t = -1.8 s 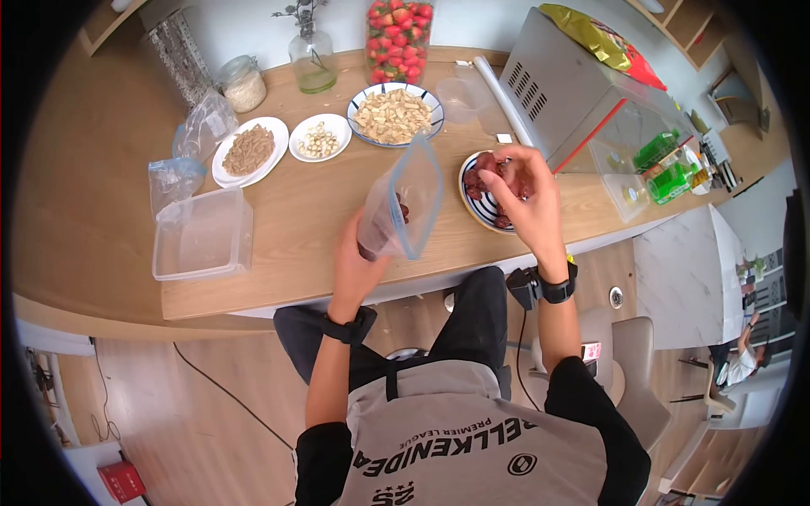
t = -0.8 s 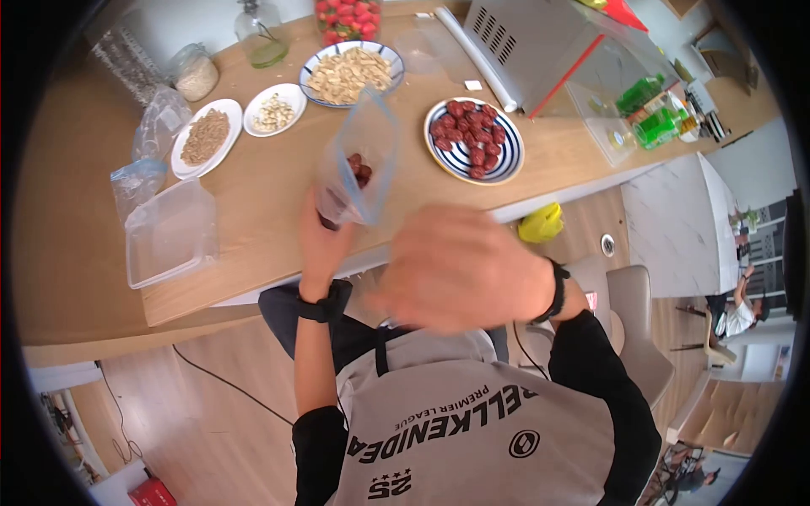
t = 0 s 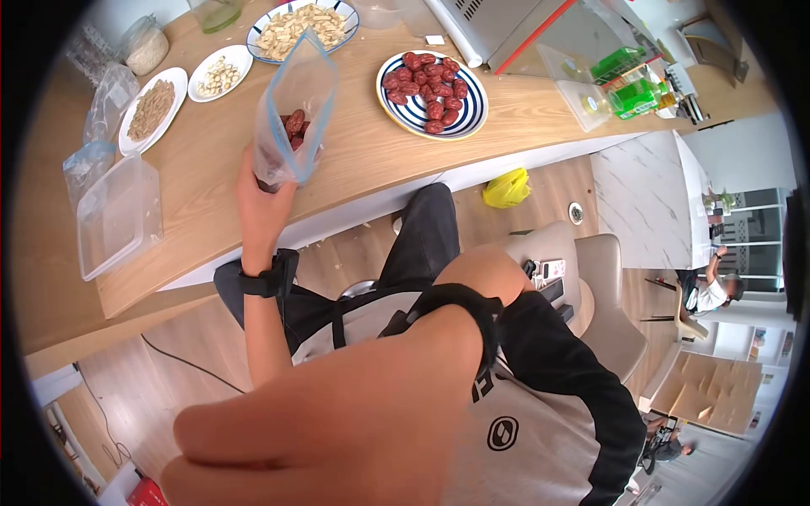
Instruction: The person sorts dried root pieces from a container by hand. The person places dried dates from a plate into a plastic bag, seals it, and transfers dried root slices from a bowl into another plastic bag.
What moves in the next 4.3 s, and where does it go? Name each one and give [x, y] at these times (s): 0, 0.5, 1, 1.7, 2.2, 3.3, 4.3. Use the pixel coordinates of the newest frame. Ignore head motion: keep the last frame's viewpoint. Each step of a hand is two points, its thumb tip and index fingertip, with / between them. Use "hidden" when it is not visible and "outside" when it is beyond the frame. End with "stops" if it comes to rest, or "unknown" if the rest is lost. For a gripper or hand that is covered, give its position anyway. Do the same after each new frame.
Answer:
right hand: outside/[271, 493] outside [241, 480]/[227, 467] [440, 126]/[440, 109] [433, 130]/[429, 117] [344, 160]/[307, 115] [434, 119]/[437, 101]

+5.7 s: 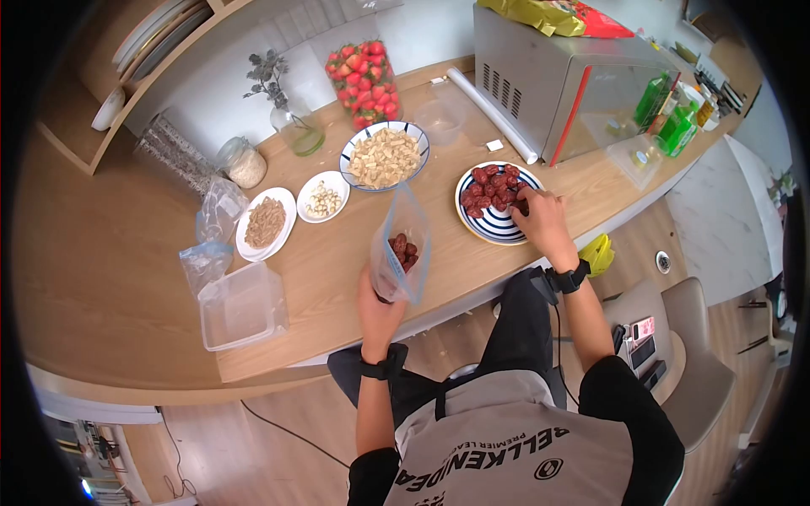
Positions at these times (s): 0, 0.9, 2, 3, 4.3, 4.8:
dried red date: hidden hidden [510, 189] [417, 229] hidden hidden
right hand: [514, 211]/[521, 200] [514, 219]/[518, 207] [501, 196]/[502, 174] [449, 225]/[457, 204] [502, 205]/[504, 193] [496, 191]/[500, 184]

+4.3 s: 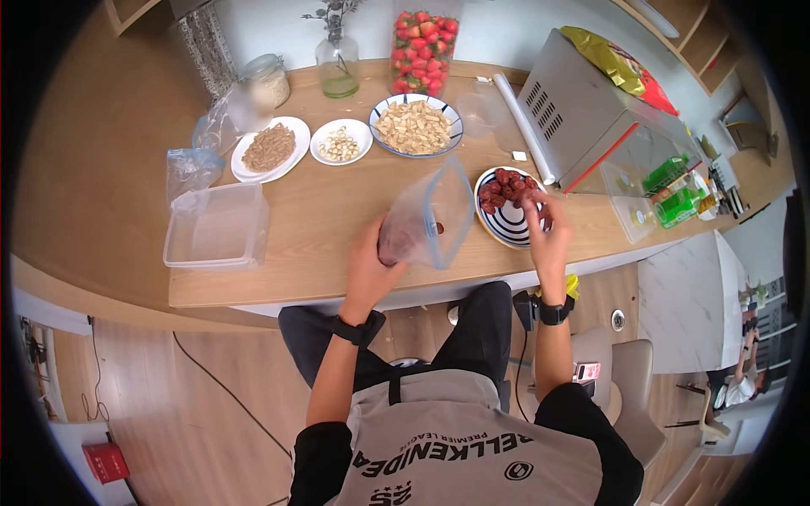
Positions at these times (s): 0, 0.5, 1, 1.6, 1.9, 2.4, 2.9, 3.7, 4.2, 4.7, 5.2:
dried red date: hidden hidden [530, 204] [446, 215] hidden hidden hidden hidden hidden hidden hidden
dried red date: hidden hidden hidden hidden hidden [537, 183] [537, 183] [537, 183] [537, 183] [533, 190] [455, 216]
right hand: [526, 207]/[532, 197] [531, 192]/[536, 187] [524, 211]/[530, 197] [531, 206]/[539, 196] [531, 212]/[535, 200] [543, 207]/[547, 198] [516, 233]/[521, 225] [531, 251]/[526, 257] [530, 207]/[535, 184] [532, 198]/[538, 185] [516, 216]/[531, 202]

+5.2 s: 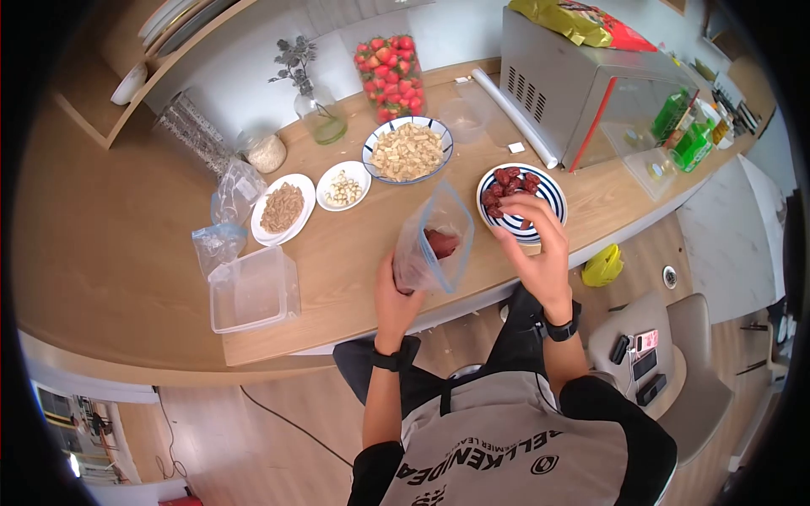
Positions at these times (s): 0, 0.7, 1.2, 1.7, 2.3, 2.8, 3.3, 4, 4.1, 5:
dried red date: [495, 211] [498, 209] [469, 225] hidden hidden hidden hidden hidden hidden hidden
dried red date: hidden hidden hidden [504, 205] [461, 220] hidden hidden hidden hidden hidden
dried red date: hidden hidden hidden hidden hidden [499, 204] [575, 180] hidden hidden hidden
right hand: [503, 224]/[514, 207] [500, 215]/[505, 204] [508, 218]/[515, 198] [504, 215]/[507, 198] [512, 214]/[518, 204] [501, 213]/[502, 197] [559, 194]/[576, 182] [503, 218]/[504, 206] [503, 218]/[505, 208] [504, 211]/[507, 189]

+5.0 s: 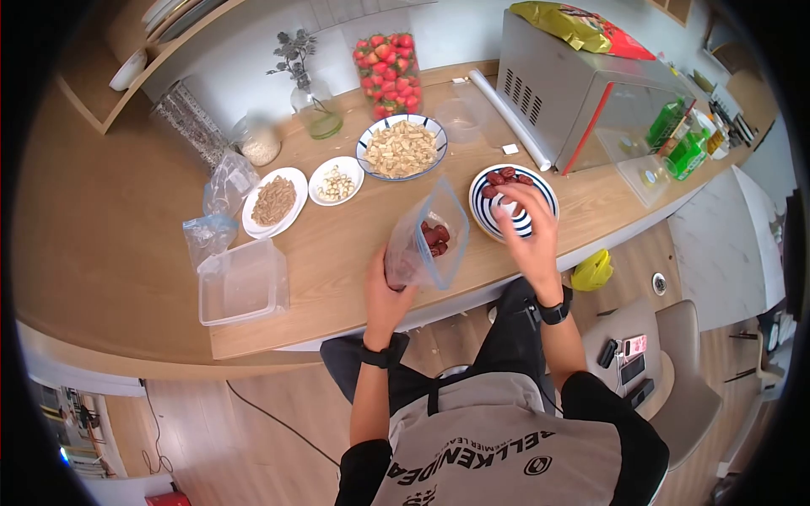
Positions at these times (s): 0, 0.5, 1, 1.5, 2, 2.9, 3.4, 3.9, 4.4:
dried red date: hidden [511, 195] [528, 185] hidden hidden hidden hidden hidden hidden
dried red date: hidden hidden hidden [521, 179] [524, 195] hidden hidden hidden hidden
dried red date: hidden hidden hidden hidden hidden [521, 188] [540, 174] hidden hidden
right hand: [497, 210]/[501, 188] [511, 207]/[511, 190] [527, 201]/[533, 183] [519, 204]/[518, 184] [523, 201]/[521, 185] [522, 197]/[519, 180] [529, 188]/[539, 180] [510, 202]/[509, 185] [512, 201]/[514, 182]

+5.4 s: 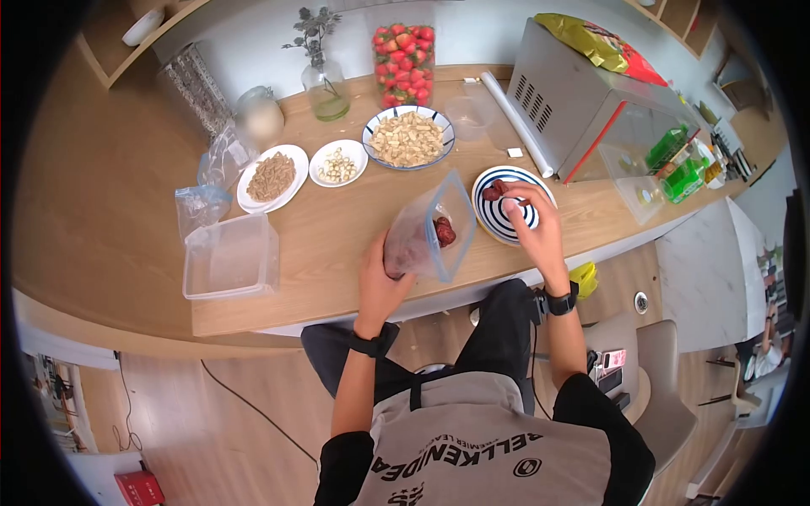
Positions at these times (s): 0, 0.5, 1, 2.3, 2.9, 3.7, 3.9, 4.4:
dried red date: hidden [513, 194] [530, 179] hidden hidden hidden hidden hidden
dried red date: [499, 186] [499, 186] [499, 186] [499, 186] [507, 189] [506, 208] hidden hidden
right hand: [505, 209]/[507, 195] [514, 204]/[515, 188] [528, 188]/[533, 180] [503, 199]/[509, 191] [504, 202]/[506, 180] [518, 211]/[530, 197] [493, 231]/[494, 223] [438, 262]/[451, 224]

